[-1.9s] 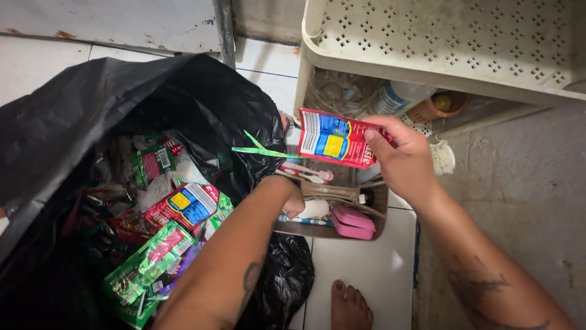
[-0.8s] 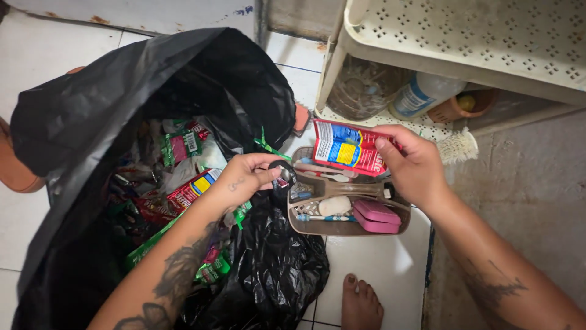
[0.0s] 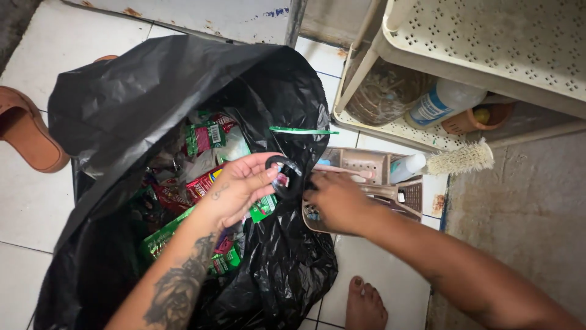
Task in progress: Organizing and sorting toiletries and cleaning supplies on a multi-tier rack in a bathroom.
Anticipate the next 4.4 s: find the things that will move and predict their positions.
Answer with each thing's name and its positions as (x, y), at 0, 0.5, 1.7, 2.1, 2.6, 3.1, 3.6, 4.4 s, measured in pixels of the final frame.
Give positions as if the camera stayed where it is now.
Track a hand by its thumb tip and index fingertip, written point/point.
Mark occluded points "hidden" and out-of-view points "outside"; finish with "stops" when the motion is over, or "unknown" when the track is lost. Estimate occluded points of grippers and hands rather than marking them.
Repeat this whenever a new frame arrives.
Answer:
thick black hair tie: (285, 177) (260, 160) (310, 158) (303, 148) (307, 133) (334, 158) (321, 164) (336, 188)
bunch of pink and red toothbrushes: (341, 172) (341, 172) (341, 172) (332, 170) (372, 154) (340, 142) (302, 142) (505, 155)
left hand: (273, 172)/(280, 158) (245, 159)/(253, 144) (308, 160)/(312, 156) (302, 152)/(304, 149) (302, 142)/(305, 135) (334, 169)/(338, 162) (320, 175)/(322, 169) (337, 200)/(337, 193)
right hand: (323, 202)/(311, 196) (293, 149)/(286, 144) (315, 194)/(320, 182) (354, 177)/(352, 155) (399, 149)/(395, 147) (364, 153)/(350, 129) (307, 158)/(311, 133) (492, 156)/(492, 151)

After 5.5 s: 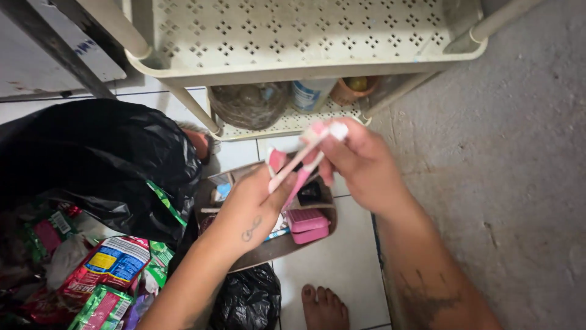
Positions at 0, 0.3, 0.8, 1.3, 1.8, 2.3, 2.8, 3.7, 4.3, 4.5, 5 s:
thick black hair tie: (256, 181) (265, 166) (255, 189) (261, 194) (140, 208) (162, 221) (188, 208) (213, 204) (227, 204) (227, 200) (224, 204)
thin black hair tie: (309, 192) (309, 192) (317, 199) (323, 206) (250, 188) (223, 190) (258, 139) (188, 49) stops
black hair tie: hidden hidden hidden hidden (320, 204) (320, 204) (320, 204) (320, 204) (321, 194) (321, 191) (322, 185)
bunch of pink and red toothbrushes: (300, 165) (237, 157) (230, 178) (237, 181) (68, 227) (112, 229) (146, 209) (159, 196) (189, 200) (193, 204) (200, 203)
brown plastic caddy: (270, 213) (270, 213) (270, 213) (270, 213) (270, 213) (270, 213) (270, 213) (270, 213) (270, 213) (270, 213) (278, 199)
left hand: (289, 184)/(287, 179) (268, 175)/(263, 176) (255, 196)/(247, 190) (262, 197)/(252, 191) (143, 212)/(132, 206) (168, 225)/(155, 218) (194, 212)/(184, 200) (211, 204)/(208, 194) (223, 208)/(215, 198) (233, 208)/(221, 200) (227, 206)/(219, 200)
right hand: (319, 147)/(312, 148) (324, 198)/(315, 189) (295, 228)/(305, 222) (337, 207)/(334, 196) (271, 177)/(265, 170) (237, 192)/(232, 189) (272, 144)/(271, 137) (351, 190)/(351, 176) (314, 208)/(310, 209) (304, 211)/(299, 217) (327, 190)/(327, 190)

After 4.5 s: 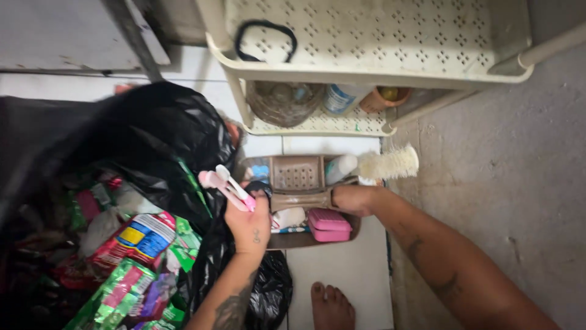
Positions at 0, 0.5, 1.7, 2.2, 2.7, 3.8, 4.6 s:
thick black hair tie: (259, 189) (256, 191) (284, 205) (284, 184) (271, 35) stops
black hair tie: (345, 190) (344, 185) (265, 38) stops
bunch of pink and red toothbrushes: (229, 189) (229, 194) (240, 204) (208, 197) (216, 207) (338, 168) (338, 168)
pink soap case: (329, 225) (329, 225) (329, 225) (329, 225) (329, 225) (329, 225) (328, 194)
white soap bar: (288, 217) (288, 217) (288, 217) (288, 217) (288, 217) (288, 217) (311, 202)
brown plastic caddy: (299, 200) (304, 193) (299, 184) stops
left hand: (263, 197)/(252, 189) (258, 195)/(250, 189) (269, 217)/(272, 189) (256, 197)/(258, 171) (249, 192)/(262, 179) (304, 213)/(297, 206) (313, 216)/(313, 190)
right hand: (323, 209)/(316, 215) (350, 190)/(348, 190) (325, 154)/(324, 160) (297, 186)/(295, 182) (285, 81)/(286, 69) (374, 175)/(387, 157) (344, 198)/(342, 190)

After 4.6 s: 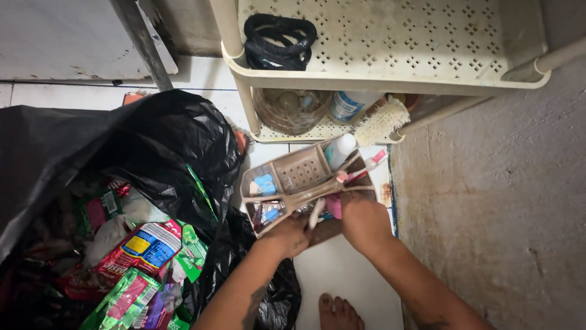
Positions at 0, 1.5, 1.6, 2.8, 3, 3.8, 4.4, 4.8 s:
pink soap case: (335, 206) (325, 217) (325, 217) (290, 222) (304, 222) (319, 220) (374, 176) (383, 143)
white soap bar: (317, 213) (296, 202) (296, 202) (296, 202) hidden hidden (346, 215) (340, 210)
brown plastic caddy: (309, 194) (294, 194) (292, 193) (311, 230) stops
left hand: (319, 228)/(319, 200) (302, 231)/(292, 227) (297, 228)/(289, 224) (276, 236)/(279, 227) (293, 225)/(288, 212) (314, 232)/(310, 206) (348, 229)/(345, 211) (363, 244)/(358, 238)
right hand: (351, 209)/(349, 201) (334, 198)/(351, 203) (332, 198)/(343, 198) (304, 229)/(294, 223) (313, 228)/(307, 212) (330, 234)/(331, 212) (393, 191)/(375, 169) (390, 157)/(388, 129)

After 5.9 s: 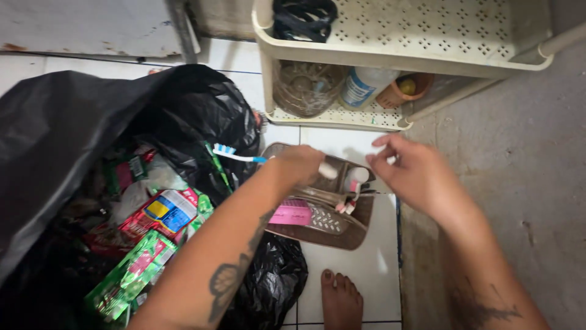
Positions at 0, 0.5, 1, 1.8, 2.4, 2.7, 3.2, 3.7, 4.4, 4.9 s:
blue and white toothbrush: (245, 157) (350, 141) (371, 218) hidden hidden hidden hidden hidden hidden hidden
white Johnson's bottle: (357, 178) (357, 178) (357, 178) (379, 141) (337, 157) (307, 168) (100, 246) (103, 256) (103, 256) hidden
brown plastic caddy: (318, 196) (318, 196) (318, 196) (318, 196) (318, 196) (318, 196) (318, 196) (330, 186) (339, 185) (336, 192)
left hand: (314, 170)/(321, 162) (378, 74)/(384, 86) (263, 176)/(252, 159) (289, 165)/(292, 153) (313, 187)/(309, 138) (303, 190)/(290, 134) (191, 217)/(166, 206) (267, 185)/(263, 177) (289, 180)/(285, 155) (106, 217)/(83, 168)
right hand: (363, 173)/(364, 174) (347, 190)/(338, 160) (389, 209)/(393, 206) (414, 127)/(405, 116) (388, 161)/(398, 154) (356, 163)/(353, 128) (365, 144)/(360, 137) (334, 186)/(327, 174) (343, 194)/(341, 180) (255, 230)/(240, 215)

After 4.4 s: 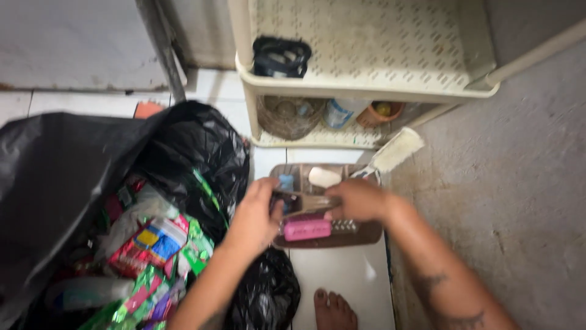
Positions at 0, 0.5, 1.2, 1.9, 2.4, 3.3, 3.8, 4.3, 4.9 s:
black trash bag: (133, 220) (133, 220) outside outside stops
yellow mesh bath scrubber: hidden hidden hidden hidden hidden (175, 218) (253, 193) (428, 115) hidden
left hand: (278, 202)/(272, 179) (98, 252)/(78, 205) outside unknown
right hand: (330, 213)/(328, 200) (247, 255)/(231, 240) unknown

